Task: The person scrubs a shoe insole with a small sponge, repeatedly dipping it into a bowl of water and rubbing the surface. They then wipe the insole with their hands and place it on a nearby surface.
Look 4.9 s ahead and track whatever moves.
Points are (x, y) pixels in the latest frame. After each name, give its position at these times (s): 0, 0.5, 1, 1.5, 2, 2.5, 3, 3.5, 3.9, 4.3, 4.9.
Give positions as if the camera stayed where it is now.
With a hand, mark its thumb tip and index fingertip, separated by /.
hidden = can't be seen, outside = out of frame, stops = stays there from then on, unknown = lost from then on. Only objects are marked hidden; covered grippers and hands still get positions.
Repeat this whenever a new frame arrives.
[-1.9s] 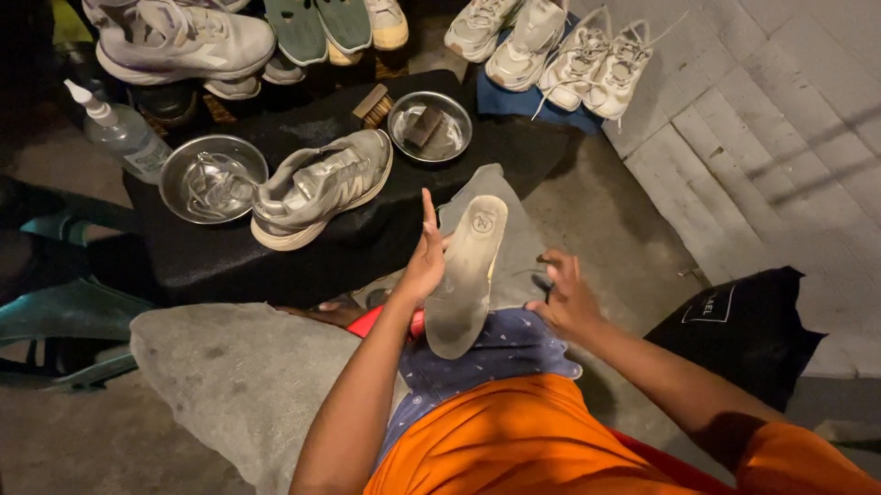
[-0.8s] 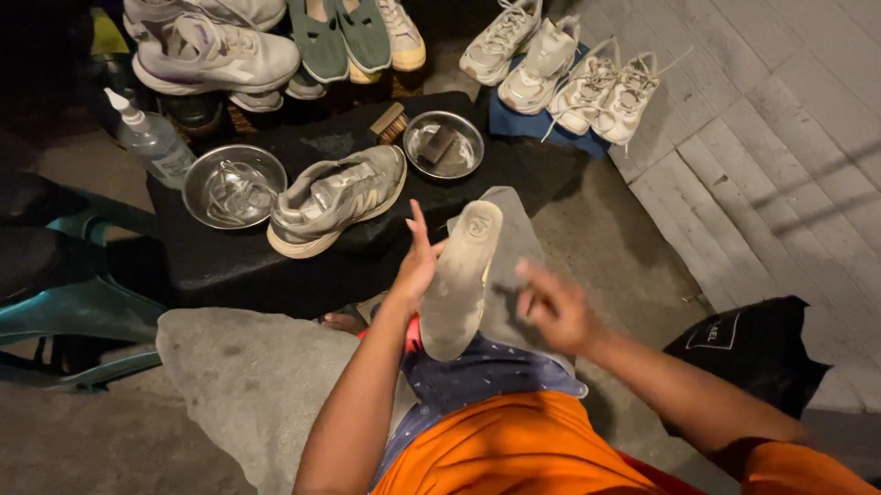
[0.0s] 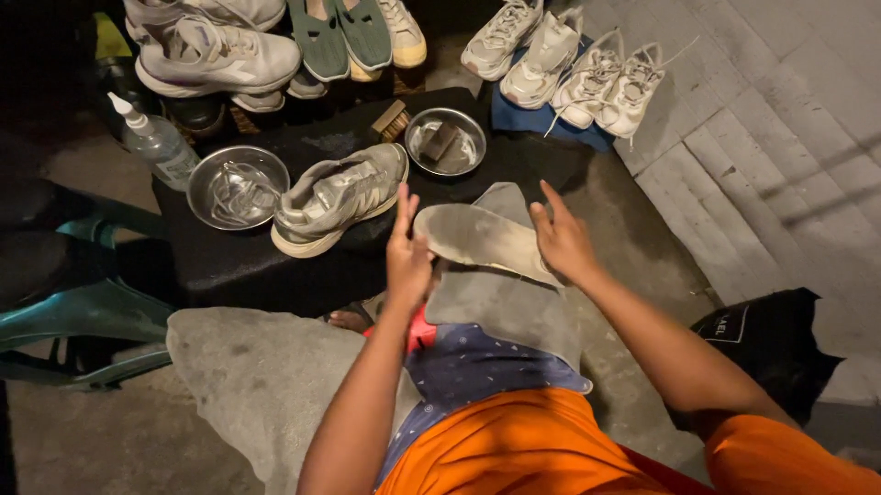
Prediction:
beige shoe insole: (490, 242) (479, 246) (504, 268) (513, 275) (508, 274) (500, 275) (499, 276) (500, 272) stops
small dark scrubbing sponge: (439, 142) (439, 142) (439, 142) (439, 142) (439, 142) (436, 139) (437, 142) (448, 100) (451, 97) (458, 74) (455, 132)
left hand: (416, 237)/(399, 186) (483, 243)/(416, 197) (500, 252)/(461, 219) (503, 263)/(487, 227) (525, 265)/(487, 212) (502, 269)/(466, 228) (501, 271)/(468, 228) (495, 269)/(466, 227) (494, 269)/(465, 225) (492, 273)/(472, 224) (485, 266)/(452, 219)
right hand: (536, 208)/(541, 184) (522, 252)/(528, 217) (520, 208)/(574, 179) (526, 214)/(577, 179) (450, 166)/(454, 130) (424, 164)/(437, 127) (429, 169)/(432, 126) (434, 102)/(445, 95) (454, 80)/(454, 91) (469, 46)/(459, 56) (432, 129)/(459, 68)

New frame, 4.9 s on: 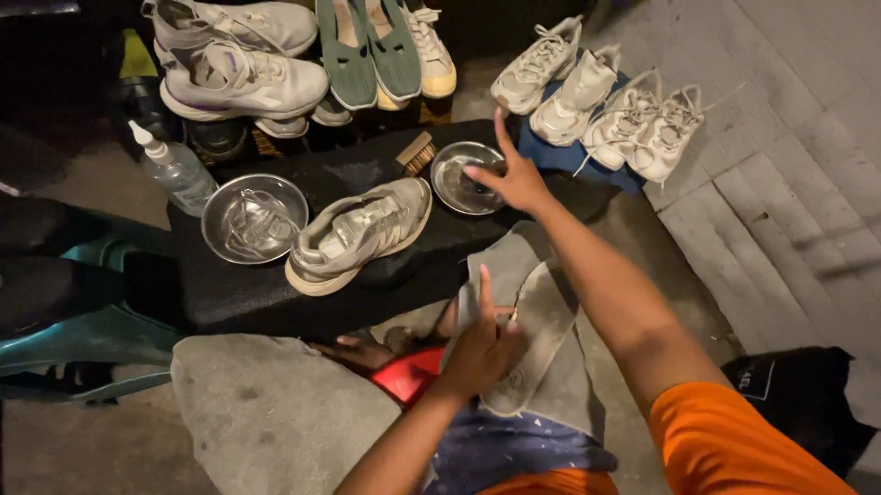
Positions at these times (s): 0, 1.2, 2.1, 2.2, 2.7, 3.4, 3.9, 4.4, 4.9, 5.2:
beige shoe insole: (533, 338) (531, 339) (531, 339) (531, 339) (531, 339) (531, 339) (533, 335) (541, 342) (540, 356) (540, 353)
small dark scrubbing sponge: (486, 179) (492, 156) (486, 162) (485, 159) (484, 163) (494, 152) (537, 166) (555, 309) (563, 315) (556, 335)
left hand: (512, 329)/(477, 272) (472, 238)/(463, 247) (483, 246)/(443, 210) (490, 255)/(443, 210) (477, 238)/(459, 224) (511, 267)/(510, 259) (525, 350)/(505, 293) (550, 395)/(514, 286) (536, 408)/(498, 286) (539, 408)/(506, 285)
right hand: (461, 172)/(493, 110) (501, 128)/(498, 135) (463, 163)/(474, 149) (467, 161)/(474, 149) (471, 164)/(476, 154) (508, 129)/(499, 138) (574, 140)/(516, 151) (534, 332)/(543, 287) (540, 318)/(556, 286) (539, 353)/(542, 303)

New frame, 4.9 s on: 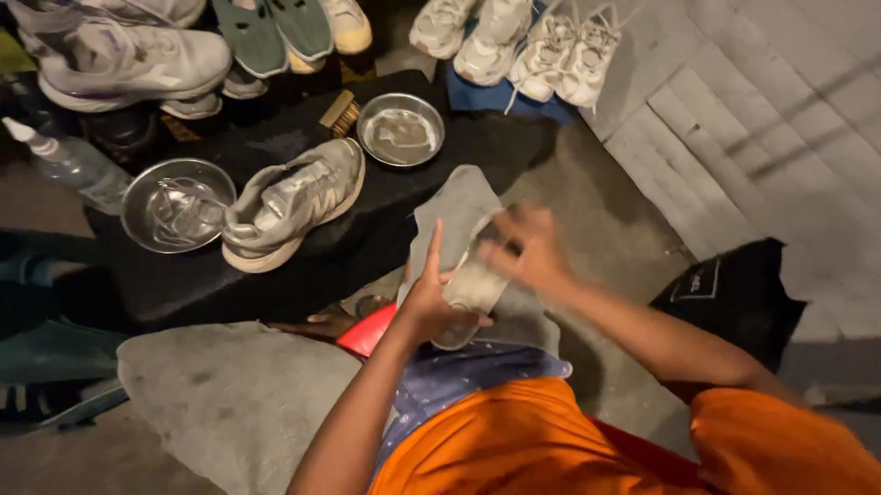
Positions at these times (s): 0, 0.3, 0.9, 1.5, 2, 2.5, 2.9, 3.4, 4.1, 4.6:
small dark scrubbing sponge: (497, 242) (492, 261) (505, 274) (514, 253) (513, 252) (513, 257) (524, 169) (405, 125) (398, 105) (407, 70)
left hand: (483, 331)/(433, 227) (484, 330)/(439, 223) (470, 314)/(479, 261) (483, 335)/(478, 260) (481, 336)/(475, 261) (481, 326)/(474, 261) (475, 296)/(471, 255) (479, 295)/(476, 257) (472, 278)/(460, 237) (469, 279)/(458, 236)
right hand: (481, 251)/(493, 219) (485, 284)/(481, 237) (492, 309)/(492, 262) (503, 266)/(514, 236) (502, 272)/(508, 236) (496, 276)/(502, 227) (550, 141)/(514, 147) (390, 143)/(394, 106) (388, 95)/(394, 84) (404, 50)/(406, 46)

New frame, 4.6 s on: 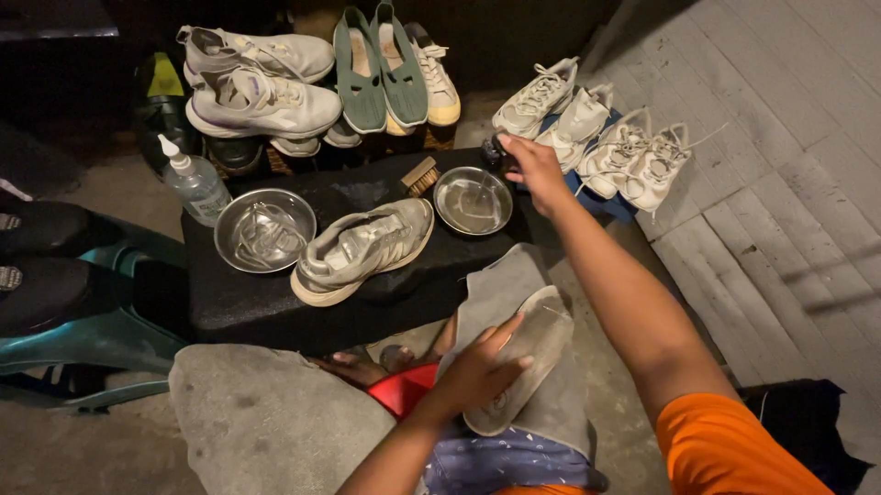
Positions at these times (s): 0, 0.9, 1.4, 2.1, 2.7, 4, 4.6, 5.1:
small dark scrubbing sponge: (498, 154) (481, 191) (528, 219) (548, 340) (552, 330) (565, 314) (557, 312) (540, 336)
left hand: (527, 361)/(518, 314) (523, 345)/(504, 295) (523, 383)/(527, 327) (522, 396)/(519, 331) (519, 396)/(516, 331) (527, 396)/(518, 326) (516, 393)/(498, 309) (523, 395)/(505, 299)
right hand: (502, 138)/(501, 133) (477, 176)/(498, 153) (546, 200)/(522, 205) (537, 334)/(553, 293) (543, 334)/(550, 310) (543, 326)/(559, 297) (536, 321)/(556, 292) (509, 356)/(518, 312)

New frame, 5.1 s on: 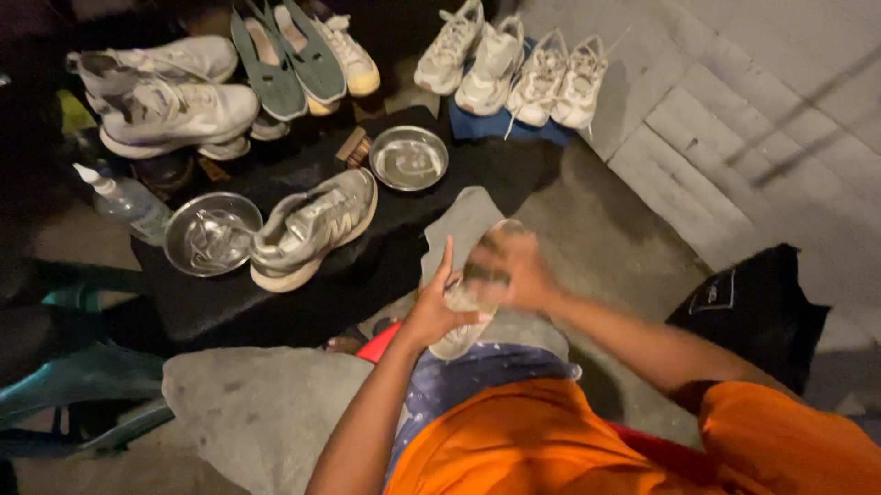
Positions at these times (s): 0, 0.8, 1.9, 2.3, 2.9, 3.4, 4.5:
small dark scrubbing sponge: (489, 263) (481, 272) (481, 277) (510, 247) (522, 245) (509, 283) (474, 275)
left hand: (484, 319)/(447, 238) (489, 326)/(435, 237) (489, 321)/(442, 235) (486, 324)/(446, 235) (490, 324)/(459, 234) (486, 327)/(467, 240) (489, 321)/(455, 241)
right hand: (465, 288)/(465, 247) (471, 310)/(469, 269) (470, 315)/(462, 271) (496, 260)/(501, 232) (505, 259)/(513, 233) (489, 311)/(498, 251) (465, 314)/(456, 267)

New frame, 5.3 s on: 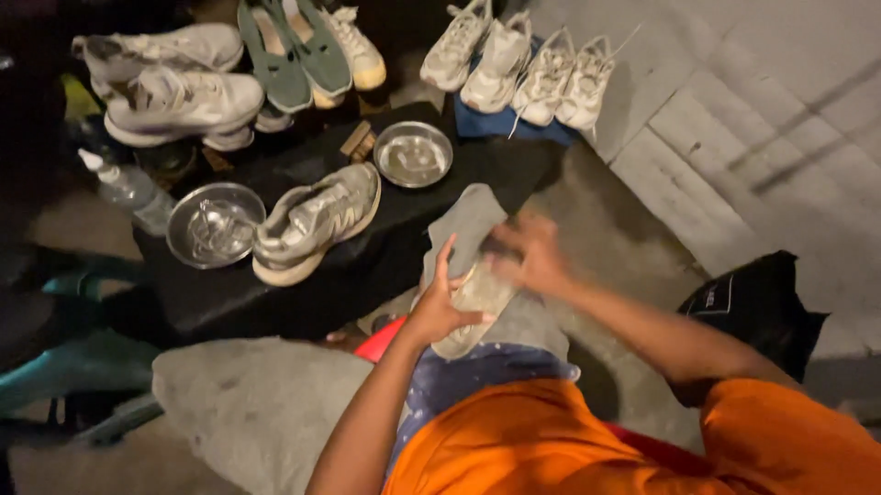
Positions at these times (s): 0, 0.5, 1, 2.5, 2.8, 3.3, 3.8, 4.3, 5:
beige shoe insole: (480, 292) (482, 290) (483, 293) (477, 294) (478, 293) (480, 296) (480, 292) (482, 293) (453, 291)
small dark scrubbing sponge: (502, 245) (518, 233) (508, 283) (508, 258) (502, 275) (515, 238) (477, 289) (524, 207) (508, 257)
left hand: (487, 322)/(449, 233) (485, 320)/(457, 232) (491, 324)/(466, 231) (480, 329)/(457, 235) (476, 327)/(460, 237) (479, 328)/(444, 232) (474, 332)/(439, 238) (478, 331)/(465, 251) (461, 303)/(472, 265)
right hand: (491, 263)/(488, 234) (505, 244)/(513, 223) (494, 318)/(492, 274) (489, 273)/(497, 243) (485, 307)/(479, 266) (493, 250)/(504, 221) (466, 327)/(459, 289) (504, 216)/(515, 196) (498, 268)/(497, 226)

